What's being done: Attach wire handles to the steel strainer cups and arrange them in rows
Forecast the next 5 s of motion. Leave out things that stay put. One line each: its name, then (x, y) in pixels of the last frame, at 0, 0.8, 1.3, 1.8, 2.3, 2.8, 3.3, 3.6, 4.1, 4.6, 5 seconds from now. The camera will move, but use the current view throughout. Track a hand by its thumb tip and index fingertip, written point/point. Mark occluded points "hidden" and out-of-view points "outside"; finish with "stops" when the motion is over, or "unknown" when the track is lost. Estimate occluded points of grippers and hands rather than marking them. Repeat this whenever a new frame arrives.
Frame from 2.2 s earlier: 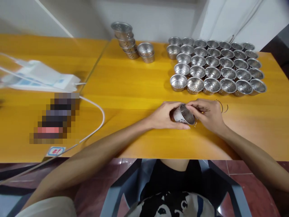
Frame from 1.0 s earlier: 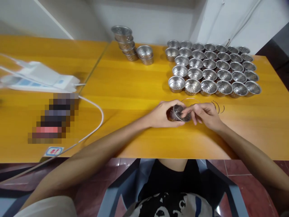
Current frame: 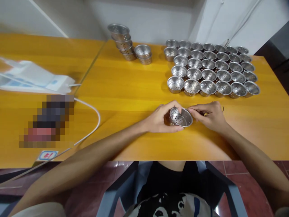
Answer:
steel strainer cup: (181, 118) (181, 119) (180, 119) (176, 113) (176, 116) (176, 116) (176, 116) (178, 113) (184, 109) (161, 61) (166, 62)
curved wire handle: (190, 109) (189, 109) (188, 109) (184, 108) (184, 110) (184, 110) (184, 111) (185, 116) hidden hidden hidden
left hand: (184, 132)/(180, 116) (186, 133)/(178, 111) (187, 132)/(181, 117) (184, 120)/(179, 111) (184, 123)/(177, 113) (185, 123)/(177, 114) (184, 124)/(177, 114) (184, 124)/(181, 106) (186, 120)/(188, 100) (165, 69)/(157, 54) (170, 68)/(163, 56)
right hand: (188, 110)/(186, 115) (188, 112)/(185, 115) (189, 110)/(185, 113) (189, 111)/(189, 116) (182, 117)/(185, 119) (181, 118)/(185, 121) (182, 117)/(185, 121) (185, 113)/(185, 116) (184, 109)/(183, 102) (191, 105)/(187, 103) (189, 108)/(184, 108)

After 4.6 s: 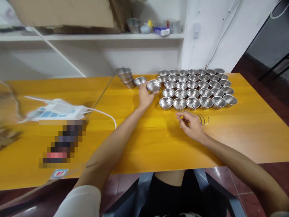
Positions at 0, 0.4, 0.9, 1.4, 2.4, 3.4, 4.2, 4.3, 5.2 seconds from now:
steel strainer cup: (140, 81) (140, 81) (140, 81) (140, 81) (140, 82) (169, 127) (170, 129) (170, 128) (172, 136)
curved wire handle: hidden hidden hidden hidden (190, 123) (180, 119) (178, 123) (177, 122) (176, 125)
left hand: (158, 91)/(151, 81) (162, 90)/(156, 81) (160, 87)/(152, 78) (147, 80)/(144, 84) (146, 81)/(144, 82) (171, 139)/(171, 120) (173, 138)/(174, 126) (172, 136)/(173, 127) (173, 143)/(177, 133)
right hand: (178, 119)/(175, 117) (177, 121)/(173, 122) (179, 120)/(175, 122) (197, 106)/(192, 108) (192, 124)/(192, 127) (179, 119)/(180, 120) (177, 123)/(177, 125) stops

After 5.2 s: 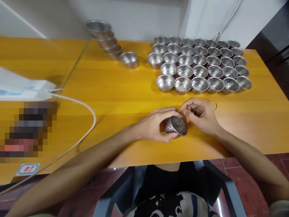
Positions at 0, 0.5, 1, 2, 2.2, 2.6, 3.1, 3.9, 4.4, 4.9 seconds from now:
steel strainer cup: (176, 126) (173, 118) (171, 118) (182, 120) (183, 121) (179, 114) (139, 70) (152, 71) stops
left hand: (176, 134)/(181, 122) (176, 126)/(179, 116) (177, 126)/(179, 116) (182, 129)/(187, 110) (183, 131)/(187, 111) (180, 125)/(183, 105) (149, 76)/(137, 67) (157, 77)/(147, 64) (141, 78)/(144, 78) (151, 88)/(156, 88)
right hand: (181, 112)/(180, 114) (179, 117)/(183, 117) (174, 122)/(181, 122) (172, 122)/(179, 108) (171, 124)/(180, 110) (180, 110)/(177, 105) (185, 108)/(178, 102) (185, 109)/(178, 109) (196, 101)/(191, 101) (194, 109)/(191, 107)

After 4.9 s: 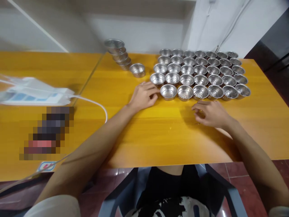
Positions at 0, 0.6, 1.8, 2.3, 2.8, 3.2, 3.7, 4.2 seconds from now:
steel strainer cup: (138, 70) (138, 70) (138, 70) (133, 71) (174, 120) stops
curved wire handle: hidden (196, 112) (198, 110) (198, 108) (187, 111) (185, 113) stops
left hand: (156, 94)/(160, 95) (160, 98)/(162, 92) (144, 78)/(140, 72) (142, 74)/(131, 75) (174, 131)/(173, 112) stops
right hand: (196, 114)/(192, 112) (205, 121)/(201, 119) (203, 112)/(199, 110) (204, 108)/(202, 109) (188, 111)/(189, 113) (186, 114)/(186, 117) (183, 113)/(183, 117) (186, 113)/(186, 119)

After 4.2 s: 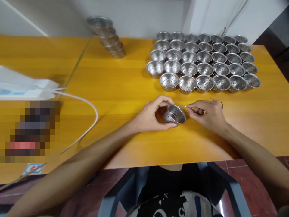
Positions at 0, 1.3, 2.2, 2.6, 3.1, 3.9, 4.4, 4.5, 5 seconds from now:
curved wire handle: (186, 107) (185, 108) (181, 108) (177, 111) (177, 112) (181, 105) (177, 109) (178, 109) hidden
left hand: (175, 126)/(172, 106) (174, 126)/(176, 112) (175, 125)/(179, 112) (174, 124)/(176, 112) (173, 126)/(176, 113) (179, 122)/(178, 103) (178, 120)/(179, 101) (177, 119)/(179, 99) (179, 119)/(181, 99)
right hand: (189, 108)/(189, 114) (187, 108)/(185, 113) (181, 111)/(178, 115) (176, 124)/(180, 118) (174, 126)/(182, 120) (179, 112)/(183, 97) (180, 110)/(179, 104) (181, 111)/(179, 103) (174, 119)/(173, 117)

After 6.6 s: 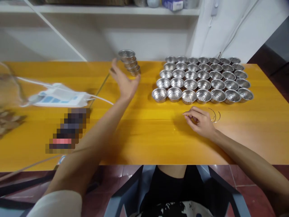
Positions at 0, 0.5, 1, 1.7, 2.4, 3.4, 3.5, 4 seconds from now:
steel strainer cup: (127, 55) (126, 59) (122, 63) (131, 72) (112, 87) (144, 84) (160, 94) (182, 116)
steel strainer cup: (129, 61) (129, 64) (126, 69) (134, 78) (116, 92) (127, 91) stops
steel strainer cup: (132, 67) (133, 69) (131, 73) (137, 81) (144, 89) stops
steel strainer cup: (135, 72) (136, 75) (134, 79) (141, 84) (133, 79) stops
left hand: (148, 73)/(131, 59) (142, 75)/(124, 61) (146, 73)/(120, 66) (143, 87)/(129, 77) (125, 94)/(112, 88) (152, 92)/(148, 86) (166, 103)/(164, 96) (181, 124)/(186, 110)
right hand: (187, 116)/(183, 118) (183, 118)/(179, 120) (184, 118)/(181, 120) (184, 120)/(180, 122) (182, 121)/(178, 122) (199, 110)/(195, 112) (208, 113)/(206, 114) (208, 121)/(207, 120)

